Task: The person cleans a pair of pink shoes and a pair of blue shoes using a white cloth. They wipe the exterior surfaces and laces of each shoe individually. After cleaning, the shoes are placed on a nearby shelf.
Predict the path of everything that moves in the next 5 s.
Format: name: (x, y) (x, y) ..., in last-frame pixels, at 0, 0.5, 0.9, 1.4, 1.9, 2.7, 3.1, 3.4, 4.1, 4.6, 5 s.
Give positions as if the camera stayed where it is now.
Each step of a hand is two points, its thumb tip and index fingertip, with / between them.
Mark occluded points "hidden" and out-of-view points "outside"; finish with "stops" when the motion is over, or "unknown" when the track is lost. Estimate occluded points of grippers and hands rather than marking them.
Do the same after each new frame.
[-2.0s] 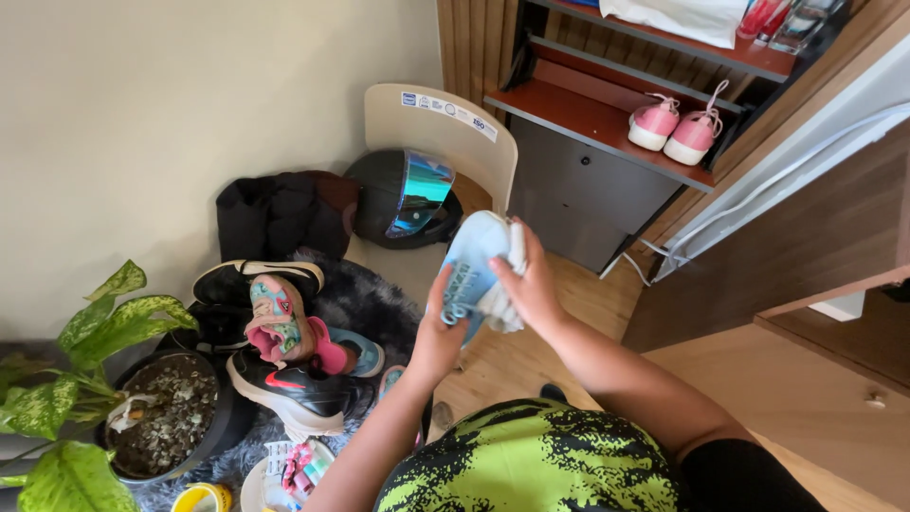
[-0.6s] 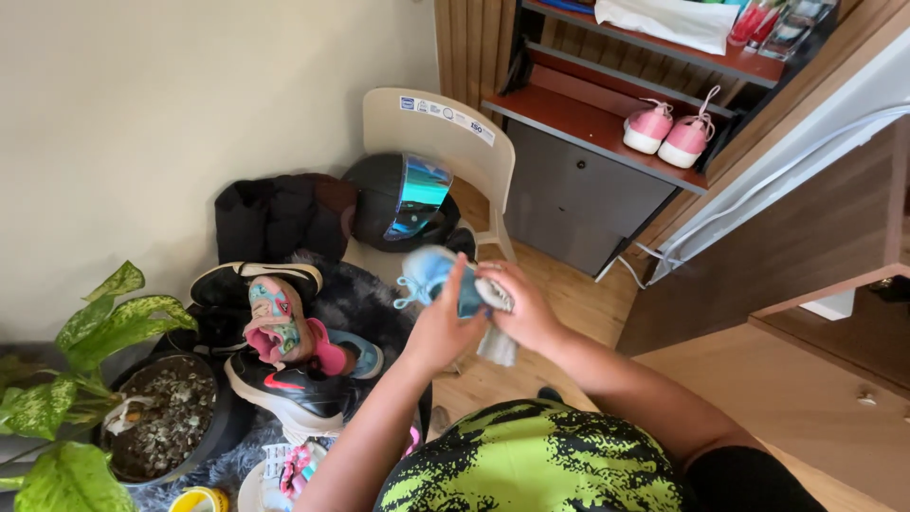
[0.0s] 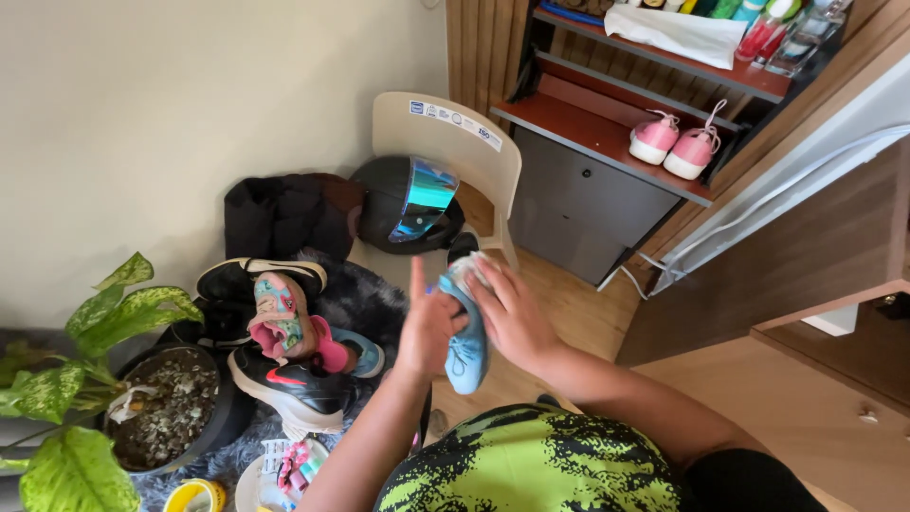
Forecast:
light blue sneaker: (465, 334) (481, 306) (488, 294) (476, 301) (476, 330) (468, 304) (469, 301) (483, 295) (469, 288) stops
white cleaning cloth: (468, 266) (511, 346) (523, 334) (521, 341) (488, 306) (467, 288) (528, 270) (531, 253) (500, 253) (490, 253) (503, 265)
left hand: (438, 296)/(413, 259) (466, 299)/(458, 269) (485, 323)/(480, 287) (479, 345)/(473, 313) (485, 358)/(471, 358) (460, 309)/(453, 321) (457, 312)/(449, 324) (494, 333)/(486, 334) (442, 309)/(468, 310) (433, 304)/(461, 304) (431, 310)/(449, 318)
right hand: (477, 302)/(464, 275) (483, 317)/(487, 276) (493, 297)/(501, 271) (479, 310)/(485, 277) (465, 322)/(470, 293) (454, 333)/(449, 301) (511, 262)/(530, 247) (507, 263)/(532, 231) (511, 280)/(489, 248) (506, 276)/(486, 245) (516, 289)/(496, 260)

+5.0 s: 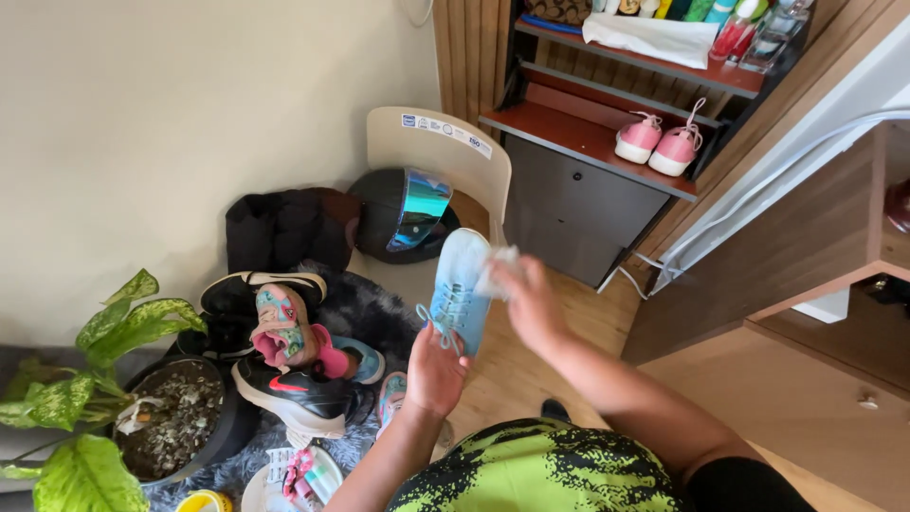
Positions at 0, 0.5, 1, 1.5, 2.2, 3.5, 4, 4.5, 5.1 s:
light blue sneaker: (461, 292) (489, 291) (446, 276) (468, 280) (456, 264) (460, 303) (472, 300) (463, 337) (482, 315)
white cleaning cloth: (496, 272) (537, 267) (474, 318) (494, 284) (480, 318) (490, 334) (509, 307) (478, 293) (500, 253)
left hand: (427, 318)/(445, 326) (496, 346)/(475, 346) (455, 316)/(453, 290) (456, 319)/(466, 320) (431, 284)/(456, 276) (450, 312)/(457, 318) (453, 311)/(459, 295) (483, 367)/(465, 379) (432, 333)/(482, 325)
right hand: (510, 294)/(489, 266) (534, 273)/(539, 249) (466, 317)/(474, 303) (506, 305)/(485, 279) (472, 326)/(473, 300) (483, 350)/(480, 334) (491, 342)/(497, 302) (491, 341)/(490, 311) (521, 287)/(494, 257)

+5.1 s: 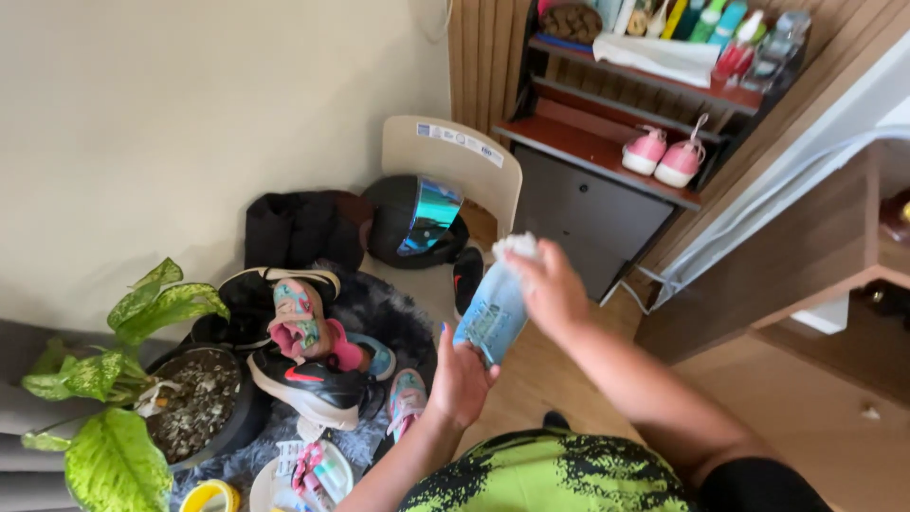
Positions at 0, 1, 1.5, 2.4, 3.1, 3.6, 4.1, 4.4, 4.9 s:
light blue sneaker: (495, 310) (493, 294) (476, 305) (564, 190) (623, 123) (612, 109) (604, 121) (600, 119) (596, 122)
white cleaning cloth: (515, 249) (451, 326) (485, 285) (551, 300) (603, 227) (596, 205) (604, 170) stops
left hand: (445, 325)/(494, 320) (441, 316)/(482, 327) (423, 316)/(458, 344) (500, 224)/(529, 244) (597, 149)/(589, 153) (594, 178)/(594, 142) (586, 182)/(590, 163) stops
right hand: (534, 282)/(509, 253) (444, 341)/(460, 331) (470, 296)/(478, 289) (530, 311)/(567, 257) (598, 208)/(616, 190) (594, 180)/(608, 182) (588, 194)/(595, 158) stops

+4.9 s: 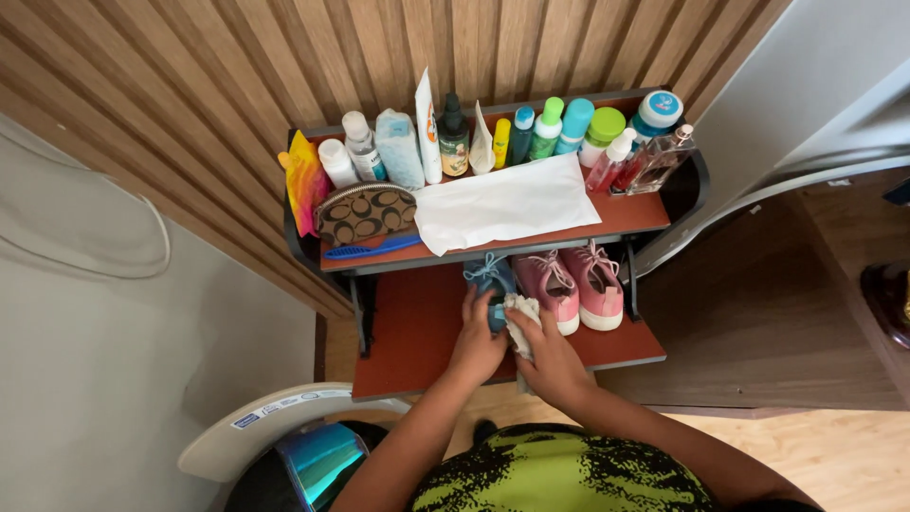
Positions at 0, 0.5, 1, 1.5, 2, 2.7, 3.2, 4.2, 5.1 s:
light blue sneaker: (491, 284) (490, 287) (523, 289) stops
white cleaning cloth: (522, 321) (527, 320) (544, 323) (582, 373) (644, 381) (799, 363) outside outside outside
left hand: (505, 330)/(492, 290) (515, 336)/(486, 285) (528, 356)/(500, 296) (561, 400)/(539, 347) (617, 405)/(605, 362) (749, 396)/(768, 337) outside outside outside
right hand: (520, 358)/(506, 310) (524, 356)/(512, 309) (549, 356)/(528, 314) (598, 412)/(570, 378) (659, 427)/(634, 388) (783, 404)/(798, 350) outside outside outside

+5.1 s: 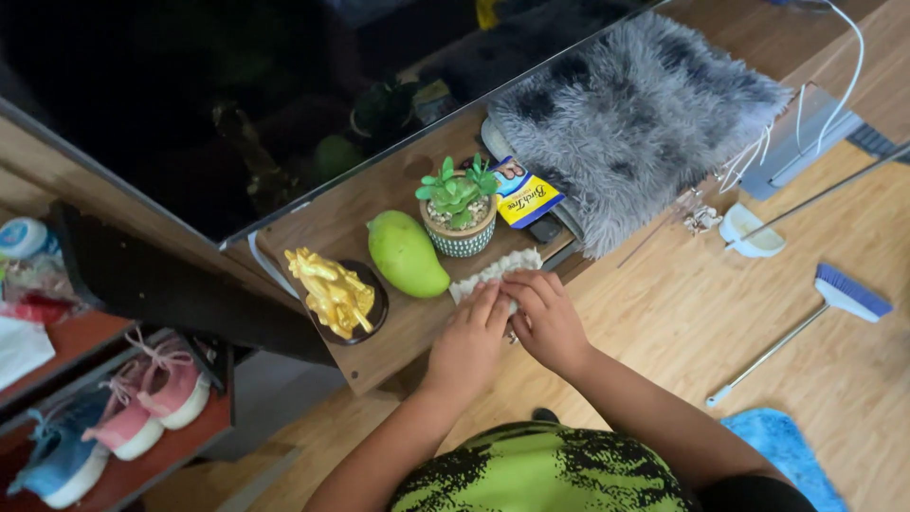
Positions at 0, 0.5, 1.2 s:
white cleaning cloth: (496, 276) (565, 315) (612, 232)
left hand: (498, 321)/(505, 295) (575, 341)/(559, 289) (624, 267)/(578, 204)
right hand: (519, 308)/(498, 284) (583, 306)/(575, 271) (623, 252)/(616, 233)

